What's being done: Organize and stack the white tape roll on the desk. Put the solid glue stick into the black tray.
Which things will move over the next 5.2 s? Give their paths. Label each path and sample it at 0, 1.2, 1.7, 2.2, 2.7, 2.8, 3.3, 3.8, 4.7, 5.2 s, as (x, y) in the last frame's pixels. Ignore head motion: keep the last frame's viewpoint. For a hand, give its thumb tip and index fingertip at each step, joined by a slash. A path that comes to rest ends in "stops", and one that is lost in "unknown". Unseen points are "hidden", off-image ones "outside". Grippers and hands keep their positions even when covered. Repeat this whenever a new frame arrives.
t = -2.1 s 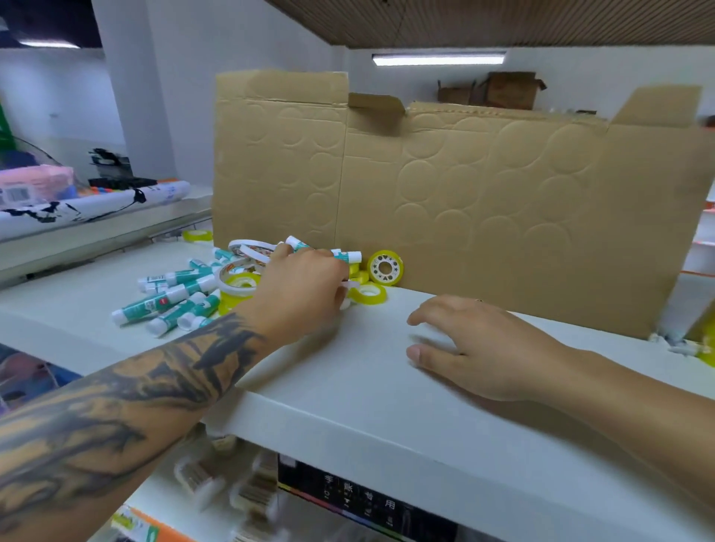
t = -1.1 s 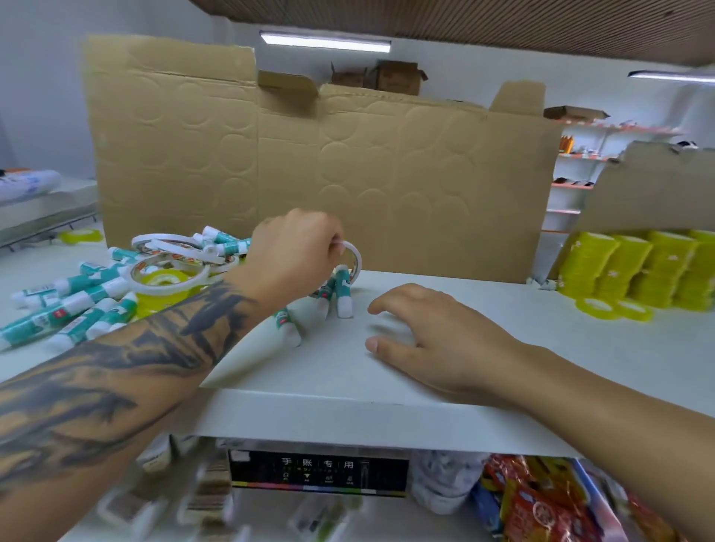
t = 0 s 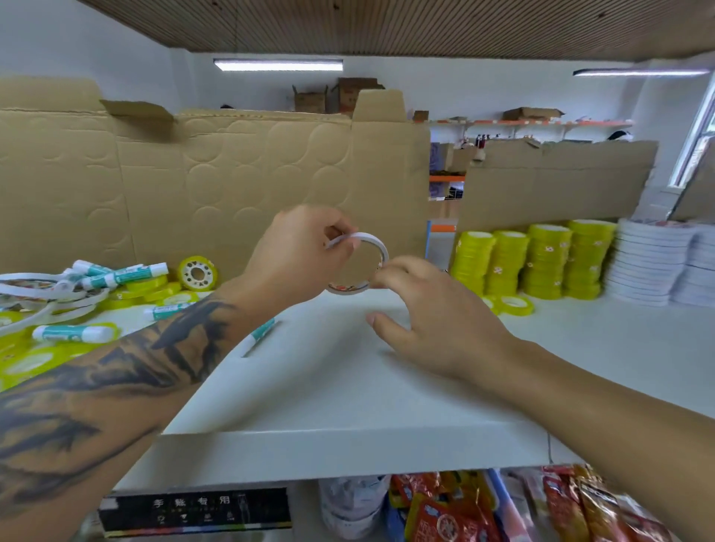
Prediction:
white tape roll: (357, 264) (607, 238) outside outside outside outside outside stops
green and white glue stick: (259, 335) (259, 335) (259, 335) (259, 335) (259, 335) (259, 335) (259, 335) (259, 335) (281, 316) (415, 277)
left hand: (353, 237)/(357, 237) (585, 216)/(587, 251) (702, 274)/(638, 262) outside/(670, 298) outside/(668, 302) outside/(668, 303) outside/(679, 273) (571, 315)/(522, 292) (272, 321)/(292, 300) (419, 268)/(424, 247)
right hand: (369, 313)/(370, 285) (594, 265)/(624, 216) outside outside outside outside outside (586, 307)/(556, 261) (349, 332)/(341, 298) (450, 308)/(446, 264)

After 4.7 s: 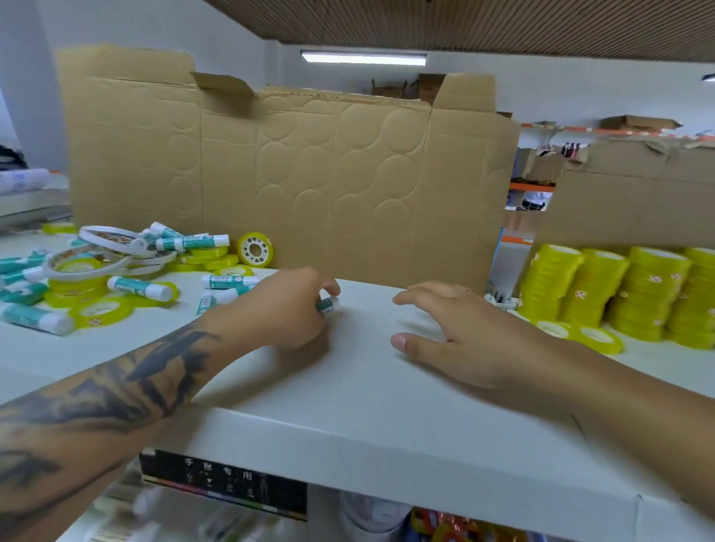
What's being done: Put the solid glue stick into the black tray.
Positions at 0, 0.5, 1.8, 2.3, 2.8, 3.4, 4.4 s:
green and white glue stick: (325, 304) (537, 297) outside outside outside hidden hidden
left hand: (316, 308)/(339, 290) (486, 276)/(496, 253) outside outside outside outside (512, 370)/(462, 320)
right hand: (394, 335)/(391, 296) (518, 328)/(520, 276) outside outside outside outside (590, 395)/(528, 323)

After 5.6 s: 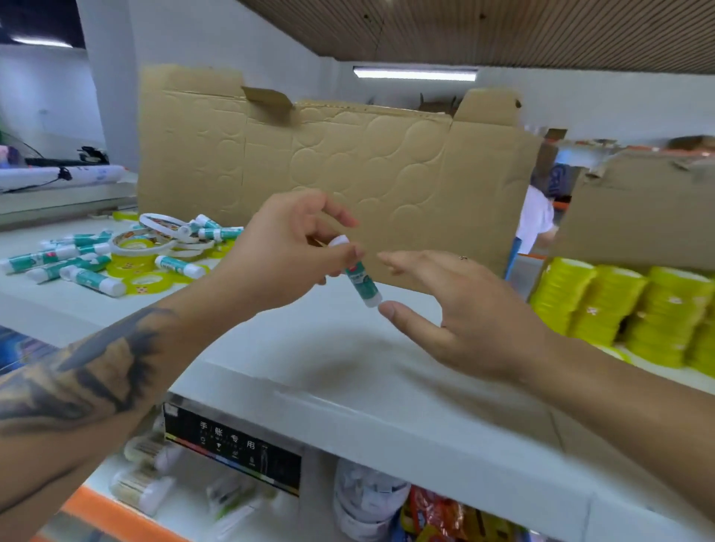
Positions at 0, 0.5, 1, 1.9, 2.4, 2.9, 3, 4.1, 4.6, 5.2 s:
green and white glue stick: (357, 272) outside outside outside outside hidden hidden hidden hidden hidden
green and white glue stick: (285, 280) (285, 280) hidden hidden hidden hidden hidden (305, 276) (380, 286) (522, 305)
left hand: (356, 250)/(352, 232) outside outside outside outside outside outside (306, 278)/(314, 259) (299, 277)/(313, 277) (523, 257)/(547, 266)
right hand: (385, 302)/(380, 260) outside outside outside outside outside outside (377, 330)/(367, 298) (404, 345)/(396, 307) (591, 382)/(572, 326)

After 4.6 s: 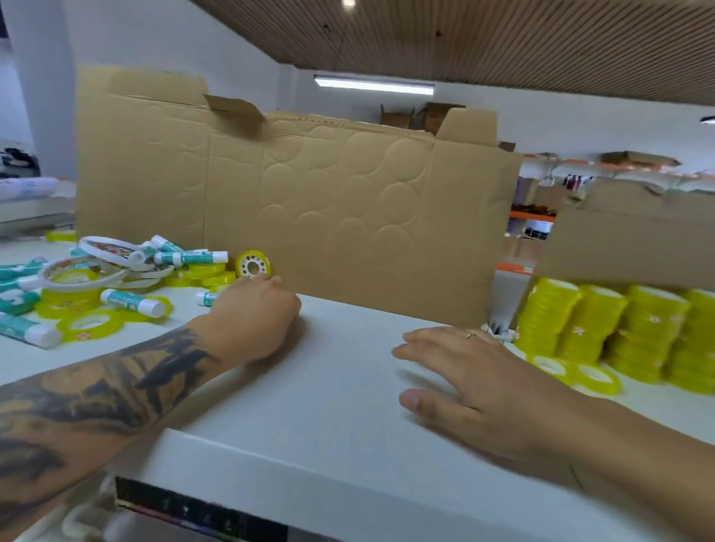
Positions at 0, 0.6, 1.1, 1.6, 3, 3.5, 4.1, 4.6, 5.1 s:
green and white glue stick: (372, 320) (528, 342) outside outside outside hidden hidden hidden hidden
green and white glue stick: (209, 298) (209, 298) (209, 298) (209, 298) (209, 298) (209, 298) (209, 298) (254, 303) (353, 310)
left hand: (276, 309)/(290, 306) (526, 290)/(551, 299) outside outside outside outside/(705, 403) (319, 342)/(308, 311) (241, 301)/(251, 300) (372, 289)/(369, 284)
right hand: (408, 394)/(390, 344) (612, 429)/(580, 363) outside outside outside outside (402, 376)/(371, 337) (340, 342)/(326, 314) (459, 340)/(438, 306)

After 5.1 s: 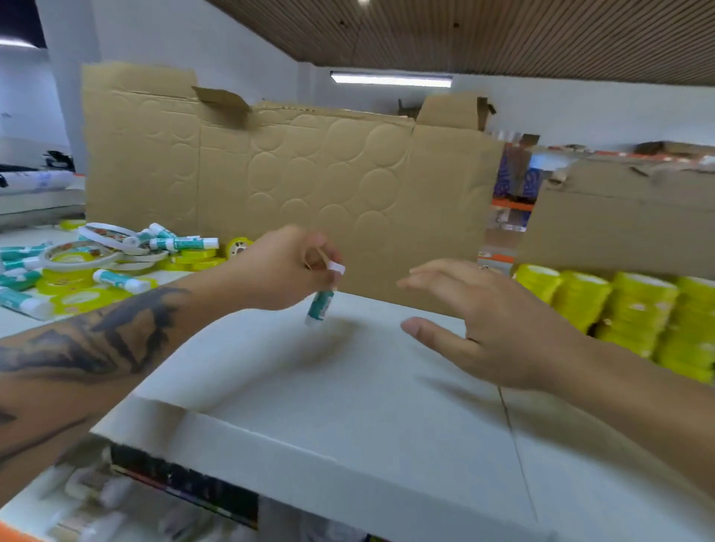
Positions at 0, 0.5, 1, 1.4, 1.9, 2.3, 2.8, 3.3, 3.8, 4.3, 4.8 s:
green and white glue stick: (325, 294) outside outside outside outside outside outside hidden hidden hidden hidden
green and white glue stick: (121, 282) (121, 282) (121, 282) (121, 282) (121, 282) (121, 282) (121, 282) (121, 282) (121, 282) (121, 282) (147, 286)
left hand: (339, 272)/(338, 267) outside outside outside outside outside outside outside (539, 400)/(492, 347) (227, 322)/(226, 292) (141, 285)/(147, 280)
right hand: (407, 318)/(399, 288) outside outside outside outside outside outside outside (635, 444)/(555, 387) (306, 360)/(290, 331) (255, 335)/(248, 315)

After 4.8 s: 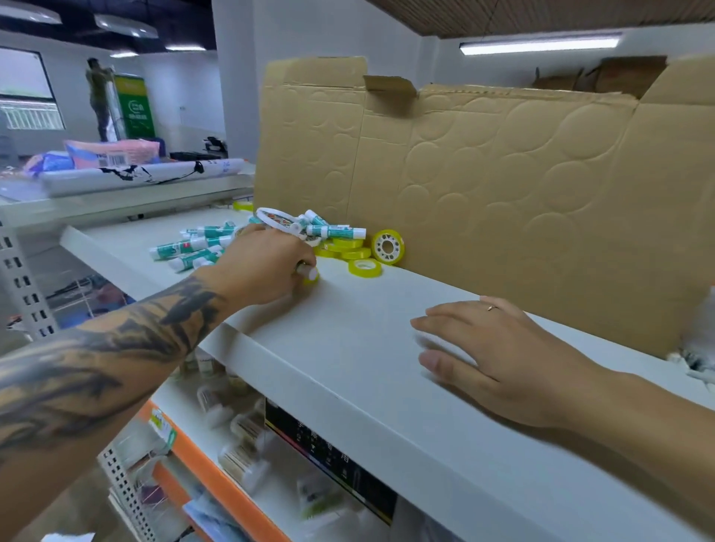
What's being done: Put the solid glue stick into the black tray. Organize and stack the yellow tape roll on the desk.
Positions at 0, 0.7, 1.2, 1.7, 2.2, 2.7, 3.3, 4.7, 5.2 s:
green and white glue stick: (306, 270) outside hidden hidden hidden hidden hidden hidden hidden
left hand: (306, 271)/(309, 266) outside unknown
right hand: (435, 349)/(410, 318) outside unknown

